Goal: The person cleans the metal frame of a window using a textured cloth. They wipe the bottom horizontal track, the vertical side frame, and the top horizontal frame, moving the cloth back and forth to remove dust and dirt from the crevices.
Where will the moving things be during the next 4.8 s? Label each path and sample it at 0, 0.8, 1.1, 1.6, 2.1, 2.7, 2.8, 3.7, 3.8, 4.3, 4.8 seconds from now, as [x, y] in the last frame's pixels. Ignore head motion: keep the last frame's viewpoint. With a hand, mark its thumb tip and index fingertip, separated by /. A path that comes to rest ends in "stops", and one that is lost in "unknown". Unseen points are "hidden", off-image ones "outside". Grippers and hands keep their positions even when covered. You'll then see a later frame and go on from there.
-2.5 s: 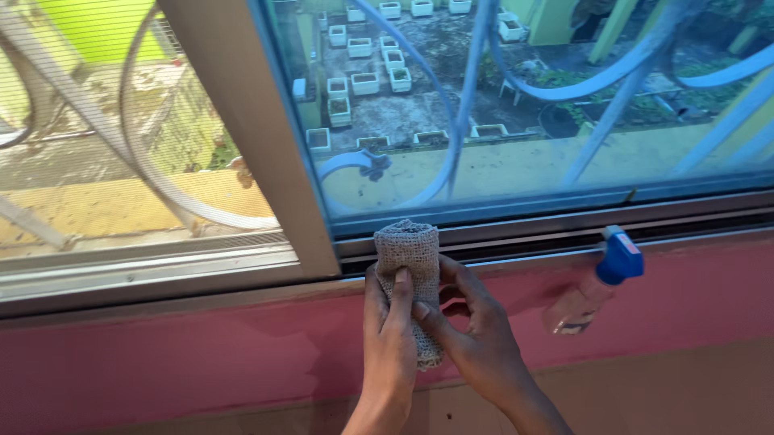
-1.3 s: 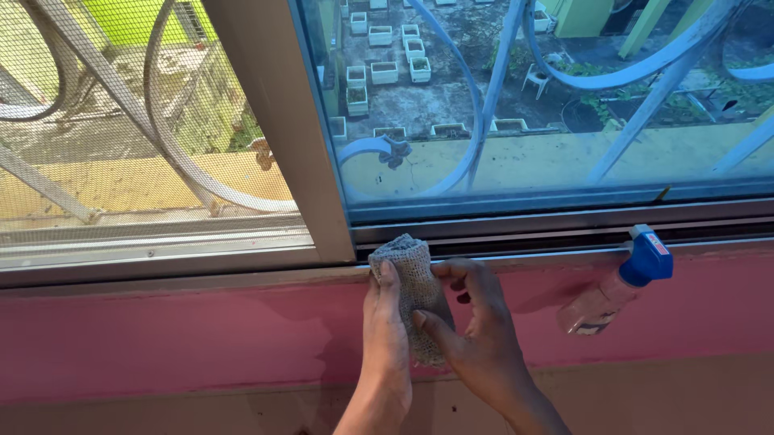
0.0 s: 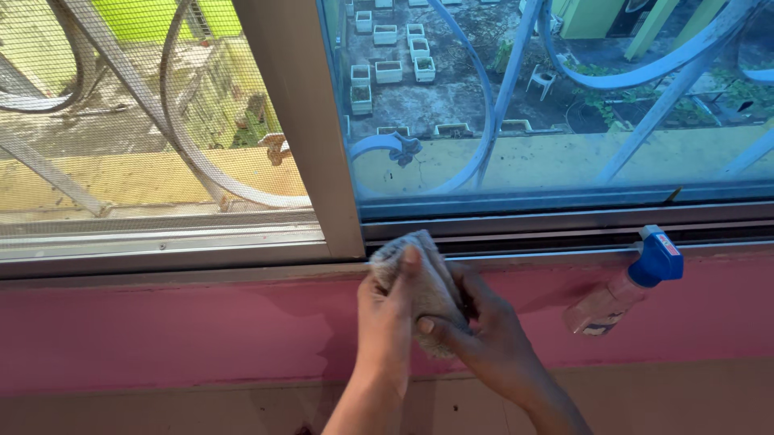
grey-beige textured cloth: [423, 285] [488, 269] [574, 247] [544, 238] [508, 249] [532, 242] [524, 242] [502, 246] [495, 245] [478, 247] [400, 248]
left hand: [407, 254]/[426, 265] [419, 253]/[406, 238] [407, 264]/[392, 237] [377, 253]/[355, 225] [380, 233]/[301, 200] [368, 247]/[313, 222] [368, 246]/[311, 222] [366, 257]/[314, 223] [365, 257]/[311, 223] [370, 259]/[314, 227] [371, 260]/[313, 227]
right hand: [421, 325]/[432, 275] [483, 279]/[507, 264] [554, 252]/[601, 256] [515, 254]/[554, 252] [489, 258]/[522, 250] [513, 250]/[547, 235] [503, 249]/[538, 236] [476, 271]/[521, 232] [469, 271]/[512, 227] [465, 297]/[492, 228] [400, 298]/[400, 238]

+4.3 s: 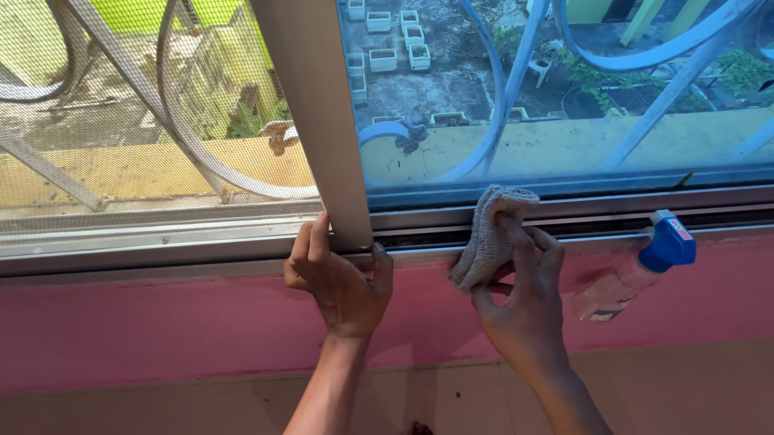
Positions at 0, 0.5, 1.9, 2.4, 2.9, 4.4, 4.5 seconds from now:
grey-beige textured cloth: [489, 236] [409, 238] [490, 232] [430, 235] [397, 236] [397, 236] [406, 238]
right hand: [475, 286]/[504, 215] [410, 289]/[410, 227] [489, 261]/[499, 229] [414, 286]/[426, 227] [398, 272]/[393, 247] [399, 274]/[390, 247] [405, 275]/[397, 247]

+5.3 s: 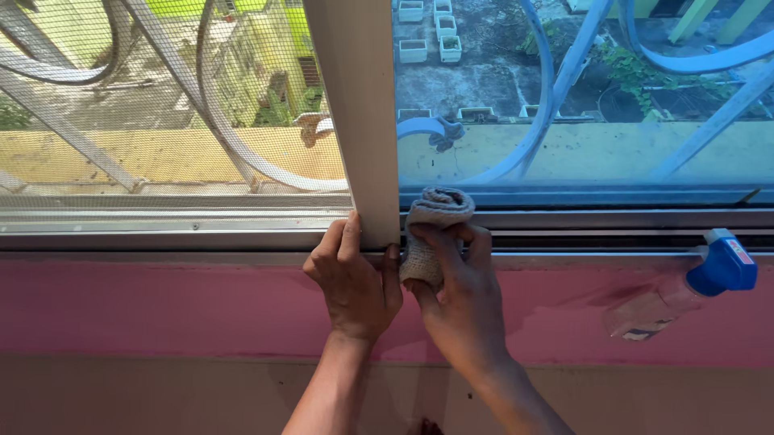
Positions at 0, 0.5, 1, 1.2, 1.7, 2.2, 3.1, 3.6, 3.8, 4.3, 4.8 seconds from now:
grey-beige textured cloth: [432, 234] [449, 238] [463, 233] [439, 233] [443, 235] [476, 228] [476, 234] [455, 232] [435, 234] [453, 237] [467, 234]
right hand: [407, 287]/[418, 227] [440, 280]/[438, 250] [431, 280]/[451, 225] [414, 280]/[426, 226] [435, 275]/[431, 244] [436, 274]/[457, 219] [452, 268]/[462, 239] [423, 275]/[440, 231] [407, 275]/[423, 232] [434, 279]/[437, 254] [431, 274]/[453, 228]

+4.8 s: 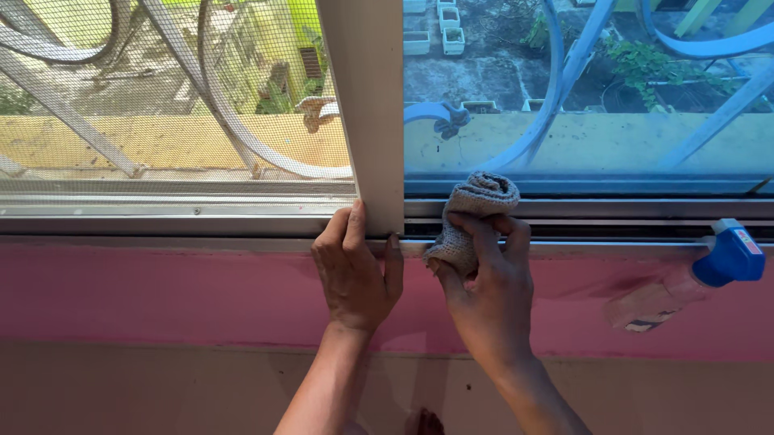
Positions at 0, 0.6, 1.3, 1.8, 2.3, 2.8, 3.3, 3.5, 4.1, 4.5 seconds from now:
grey-beige textured cloth: [470, 221] [433, 222] [461, 221] [435, 223] [476, 220] [439, 222] [451, 223] [470, 223] [436, 220] [436, 224]
right hand: [434, 261]/[456, 215] [414, 258]/[421, 225] [438, 256]/[445, 227] [416, 258]/[420, 232] [450, 254]/[459, 229] [417, 258]/[423, 231] [431, 262]/[438, 237] [446, 259]/[455, 235] [421, 262]/[421, 230] [425, 267]/[422, 240]

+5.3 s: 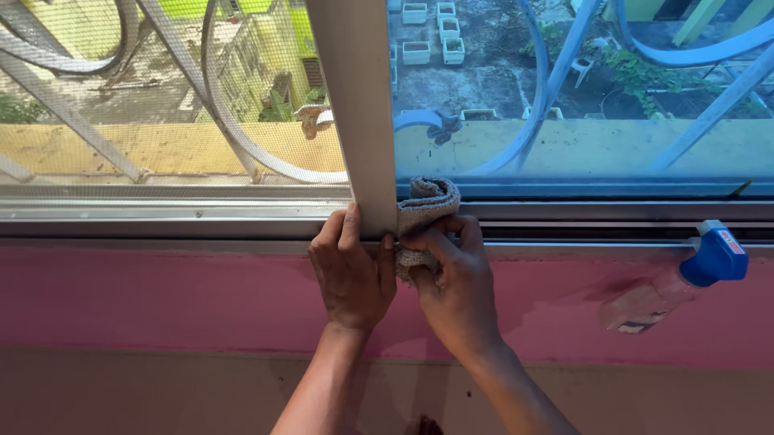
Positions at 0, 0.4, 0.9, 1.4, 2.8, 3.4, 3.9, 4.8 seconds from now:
grey-beige textured cloth: [423, 225] [444, 216] [425, 222] [449, 227] [401, 223] [426, 243] [419, 245] [729, 2]
left hand: [386, 238]/[351, 207] [386, 237]/[351, 205] [386, 237]/[352, 208] [386, 239]/[351, 207] [407, 238]/[335, 191] [422, 249]/[348, 185] [417, 246]/[348, 194] outside
right hand: [412, 263]/[410, 240] [428, 260]/[424, 235] [419, 267]/[410, 240] [438, 264]/[436, 240] [628, 127]/outside [595, 121]/[772, 91] outside [701, 30]/outside

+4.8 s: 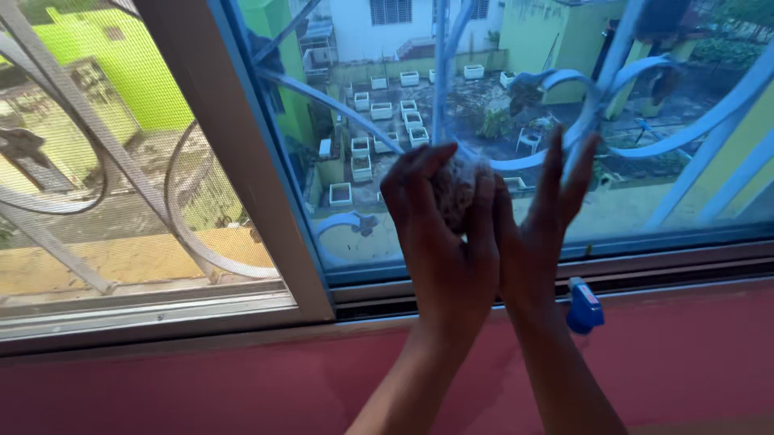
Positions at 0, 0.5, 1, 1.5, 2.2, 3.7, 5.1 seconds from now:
grey-beige textured cloth: [460, 188] [503, 133] [681, 128] outside outside outside outside
left hand: [482, 184]/[447, 156] [531, 134]/[509, 97] [704, 90]/[680, 48] outside outside unknown
right hand: [492, 183]/[557, 134] [533, 163]/[546, 121] [710, 141]/[690, 100] outside outside outside outside

